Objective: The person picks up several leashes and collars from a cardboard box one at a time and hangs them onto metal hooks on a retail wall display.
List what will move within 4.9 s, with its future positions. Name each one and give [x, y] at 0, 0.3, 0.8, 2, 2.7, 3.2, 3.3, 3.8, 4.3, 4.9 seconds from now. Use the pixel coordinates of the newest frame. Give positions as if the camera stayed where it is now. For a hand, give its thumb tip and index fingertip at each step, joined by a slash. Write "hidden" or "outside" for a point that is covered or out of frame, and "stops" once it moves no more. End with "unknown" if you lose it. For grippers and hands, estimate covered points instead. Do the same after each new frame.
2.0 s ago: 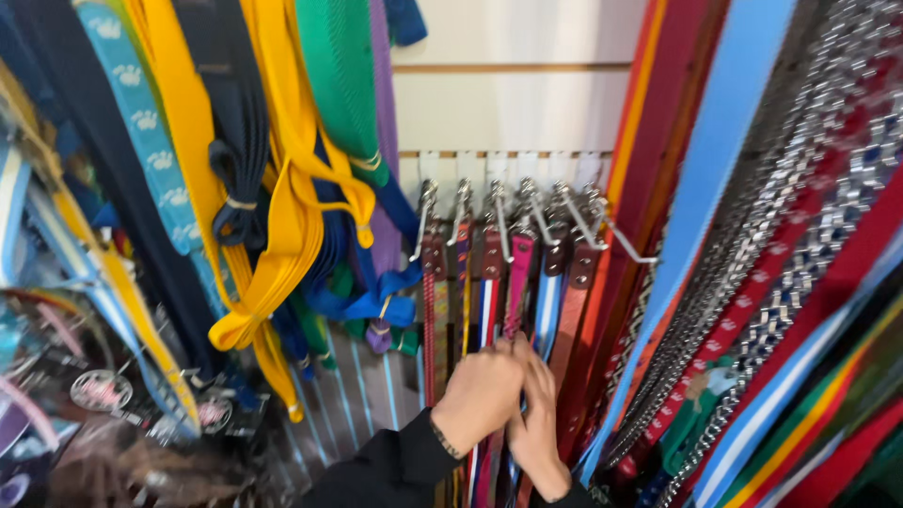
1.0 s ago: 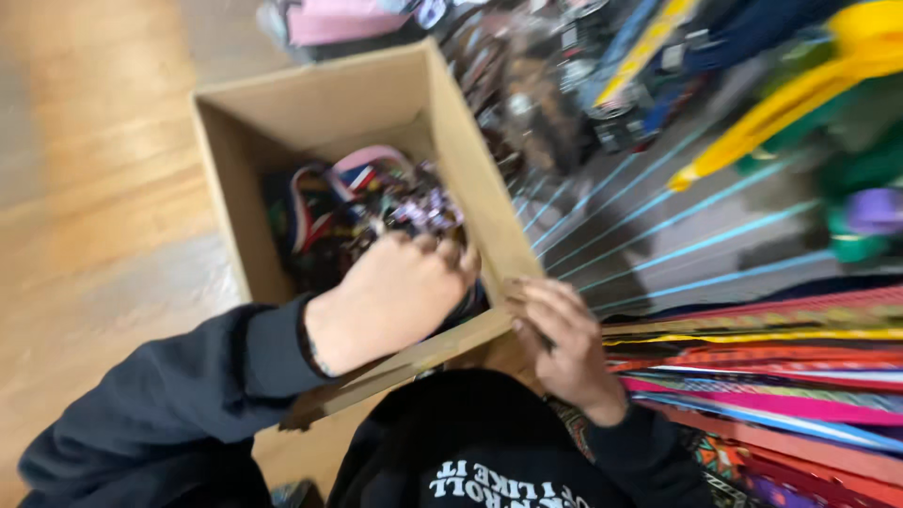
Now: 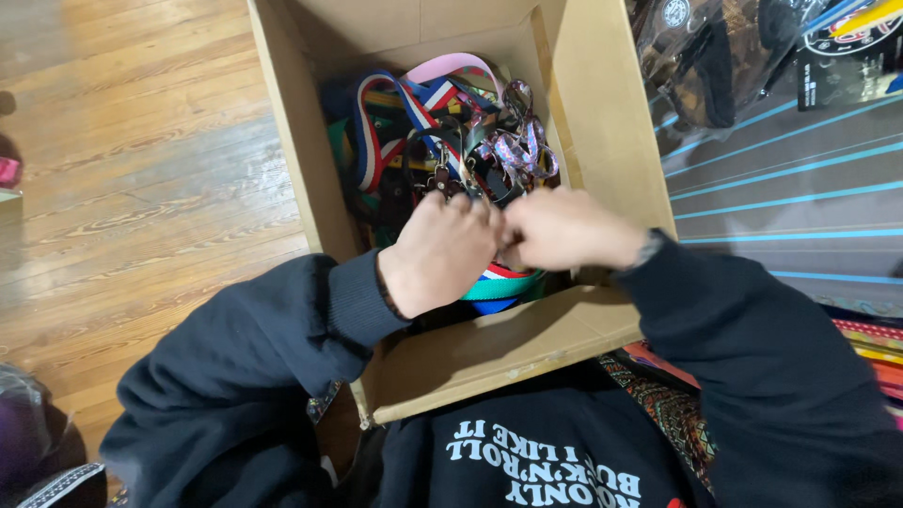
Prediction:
camouflage leash: [508, 248] [520, 155] [496, 115] [507, 77] [544, 132] [469, 138] [464, 132] [520, 142] [445, 118] [430, 109]
left hand: [480, 234]/[487, 216] [497, 199]/[502, 164] [476, 121]/[493, 119] [472, 116]/[497, 117] [530, 218]/[483, 226] [459, 118]/[490, 126] [452, 104]/[483, 107] [519, 181]/[524, 204] [469, 118]/[491, 116] [432, 89]/[464, 80]
right hand: [504, 259]/[510, 256] [530, 164]/[530, 169] [527, 199]/[519, 159] [501, 199]/[497, 181] [597, 109]/[583, 82] [483, 219]/[466, 195] [476, 201]/[462, 144] [575, 96]/[553, 81] [528, 202]/[502, 165] [480, 238]/[482, 196]

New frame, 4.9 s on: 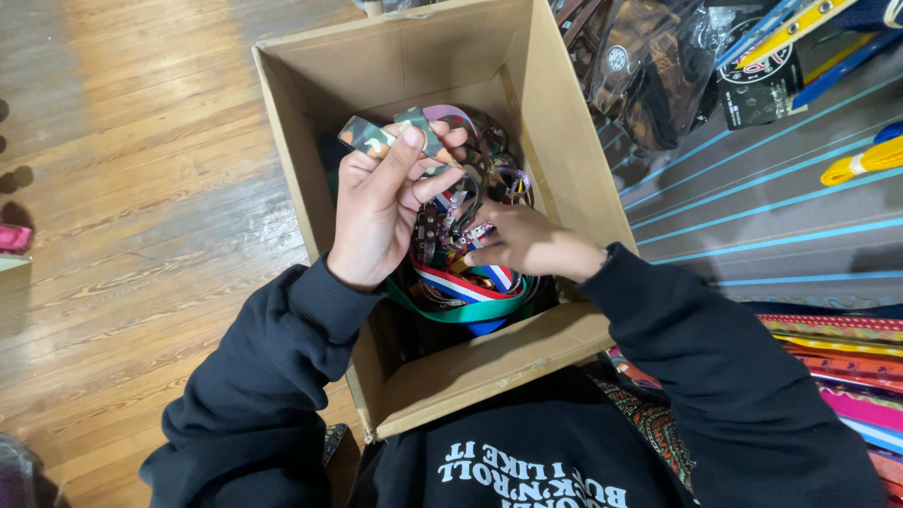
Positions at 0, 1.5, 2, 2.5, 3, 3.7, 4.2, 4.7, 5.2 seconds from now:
camouflage leash: [416, 148] [587, 247] [861, 305] outside hidden hidden outside outside outside
left hand: [416, 131]/[443, 123] [644, 312]/[572, 301] [836, 394]/[826, 380] outside outside unknown
right hand: [468, 261]/[467, 224] [643, 266]/[639, 259] [873, 373]/[892, 359] outside unknown

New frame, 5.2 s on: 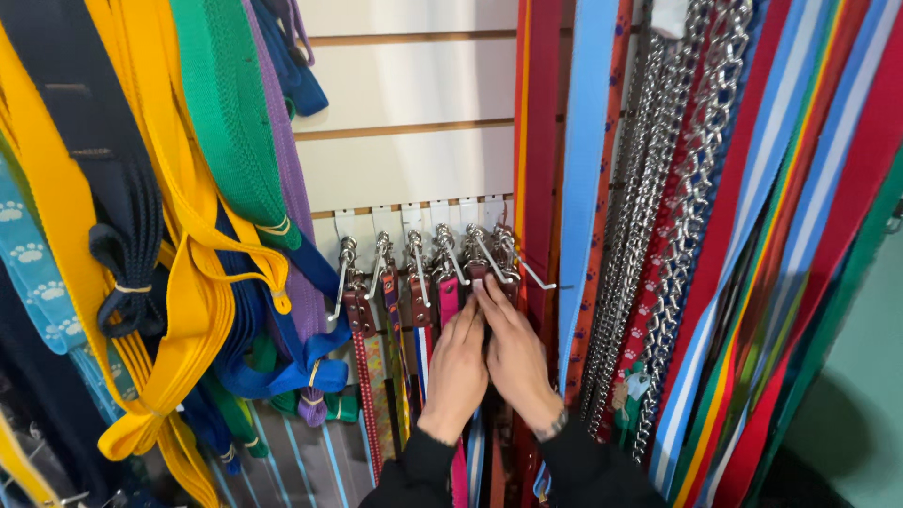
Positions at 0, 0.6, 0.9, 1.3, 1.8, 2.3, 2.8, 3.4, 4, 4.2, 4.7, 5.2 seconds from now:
camouflage leash: [487, 395] [459, 385] stops
left hand: [477, 343]/[482, 302] outside/[356, 506] outside outside outside outside unknown
right hand: [496, 329]/[478, 284] outside/[350, 500] outside outside outside outside outside outside outside outside outside outside

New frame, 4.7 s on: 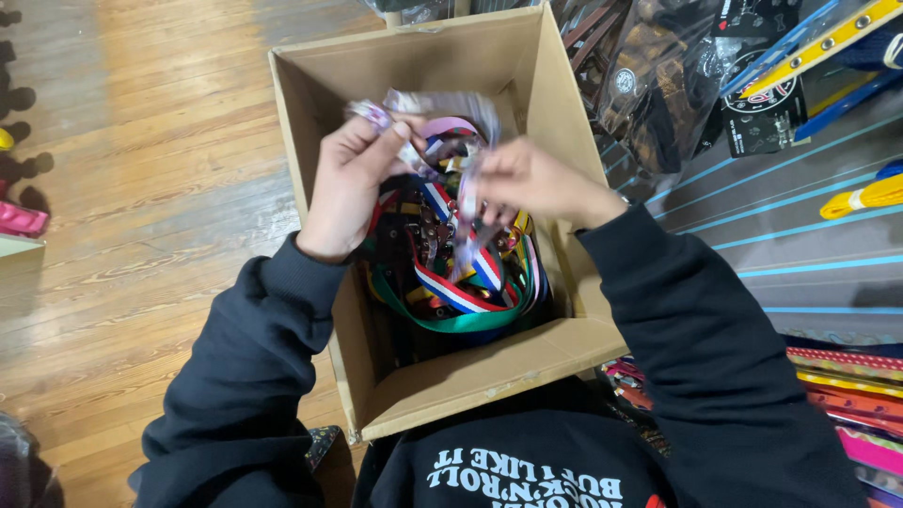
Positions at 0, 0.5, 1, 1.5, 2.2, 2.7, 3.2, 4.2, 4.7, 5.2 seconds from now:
purple and white floral leash: [451, 148] [467, 172] [427, 169] [422, 159] [508, 228] [558, 266] [698, 336] outside hidden hidden
left hand: [404, 123]/[420, 126] [470, 175]/[469, 183] [401, 119]/[417, 121] [367, 108]/[383, 114] [508, 259]/[501, 248] [561, 299]/[547, 282] [675, 354]/[688, 326] outside outside outside
right hand: [467, 185]/[465, 197] [489, 145]/[485, 127] [453, 231]/[444, 197] [510, 224]/[505, 207] [544, 255]/[543, 233] [590, 276]/[602, 255] [740, 337]/[780, 319] outside unknown

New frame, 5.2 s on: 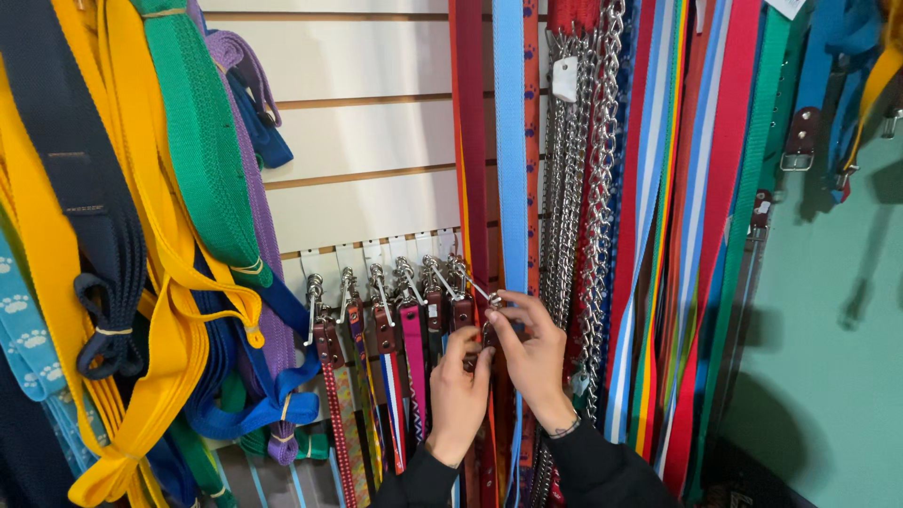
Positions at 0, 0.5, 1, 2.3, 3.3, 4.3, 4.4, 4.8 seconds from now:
purple and white floral leash: [485, 341] [473, 348] [471, 378] hidden hidden hidden hidden hidden
left hand: [488, 352]/[480, 332] [471, 348]/[469, 320] [461, 358]/[464, 329] outside outside outside outside outside
right hand: [492, 316]/[497, 294] [482, 332]/[475, 317] [475, 353]/[459, 310] outside outside outside outside outside

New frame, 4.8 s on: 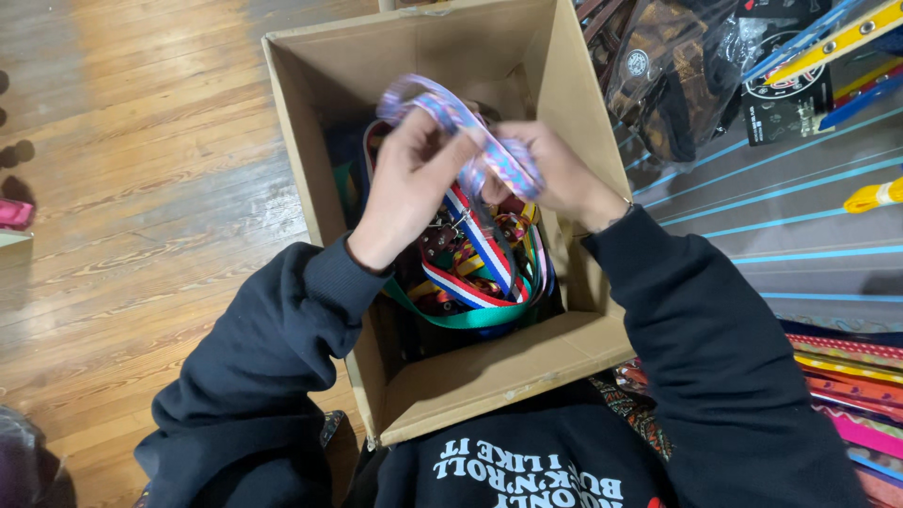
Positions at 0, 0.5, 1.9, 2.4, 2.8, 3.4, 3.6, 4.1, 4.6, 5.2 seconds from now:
pink and blue patterned leash: [466, 130] [488, 135] [438, 137] [478, 163] [533, 246] [568, 267] [607, 267] [845, 335] outside outside
left hand: [483, 130]/[472, 139] [483, 136]/[488, 154] [445, 128]/[451, 126] [480, 172]/[486, 162] [539, 259]/[523, 243] [575, 280]/[549, 268] [612, 295]/[590, 272] [847, 362]/[823, 330] outside outside
right hand: [484, 144]/[484, 155] [495, 130]/[497, 121] [465, 232]/[460, 208] [533, 216]/[528, 217] [562, 242]/[562, 230] [603, 270]/[602, 254] [642, 276]/[662, 249] [885, 353]/outside outside unknown

